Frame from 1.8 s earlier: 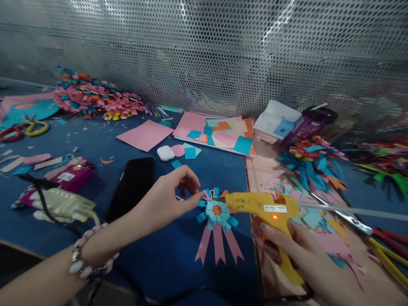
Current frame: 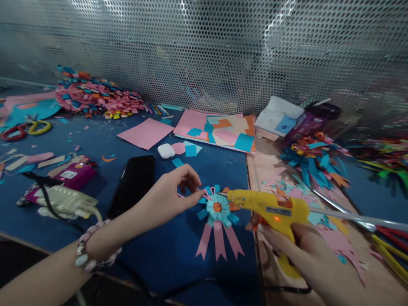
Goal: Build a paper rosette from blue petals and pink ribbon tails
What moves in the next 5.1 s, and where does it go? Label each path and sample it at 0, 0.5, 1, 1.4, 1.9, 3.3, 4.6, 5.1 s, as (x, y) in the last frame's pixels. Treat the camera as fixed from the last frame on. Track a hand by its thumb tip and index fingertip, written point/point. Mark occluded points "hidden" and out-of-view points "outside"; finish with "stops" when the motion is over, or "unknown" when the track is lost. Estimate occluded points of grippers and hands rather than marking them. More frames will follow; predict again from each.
yellow hot glue gun: (275, 214) (275, 213) (273, 188) (266, 190) stops
blue paper rosette with pink tails: (217, 209) (217, 209) (217, 209) (217, 209) (215, 210) (215, 227) (211, 227) (211, 228)
small pink paper loop: (208, 192) (208, 191) (202, 186) (201, 184) (200, 183) (206, 196) (209, 204) hidden
left hand: (203, 192)/(198, 187) (203, 189)/(197, 186) (200, 184)/(194, 181) (199, 181)/(192, 177) (198, 182)/(192, 177) (203, 194)/(203, 190) (202, 207)/(203, 203) (202, 218)/(203, 209)
right hand: (258, 224)/(267, 243) (260, 223)/(278, 247) (267, 192)/(280, 216) (235, 200)/(236, 194) (216, 204)/(226, 186) (219, 214)/(220, 209) (221, 221)/(218, 218) (222, 220)/(218, 219)

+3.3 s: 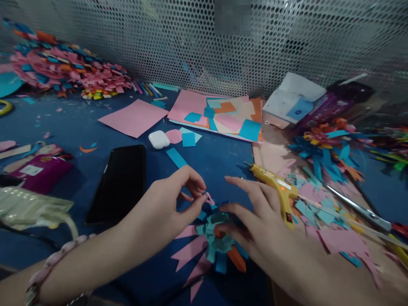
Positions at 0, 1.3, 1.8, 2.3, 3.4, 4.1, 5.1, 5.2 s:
small pink paper loop: (209, 199) (212, 208) hidden hidden hidden (210, 208) stops
left hand: (205, 195)/(205, 191) (203, 211)/(205, 207) (203, 223)/(204, 213) (205, 214)/(208, 215) (198, 206)/(209, 209) (212, 201)/(215, 202) stops
right hand: (223, 217)/(224, 211) (225, 226)/(223, 223) (227, 226)/(222, 225) (224, 225)/(220, 222) (222, 224)/(217, 221) (219, 219)/(217, 220) (219, 237)/(216, 236) (221, 236)/(215, 235)

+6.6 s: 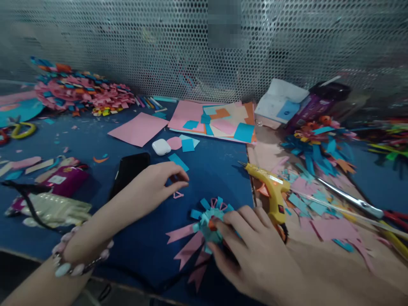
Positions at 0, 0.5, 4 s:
yellow hot glue gun: (272, 185) (272, 185) (269, 225)
blue paper rosette with pink tails: (212, 225) (213, 216) (213, 216)
small pink paper loop: (178, 195) (180, 194) (203, 188)
left hand: (189, 182)/(188, 183) (178, 194)/(174, 194) (204, 191)/(203, 186)
right hand: (212, 239)/(212, 226) (255, 210)/(262, 218) (257, 232)/(251, 233)

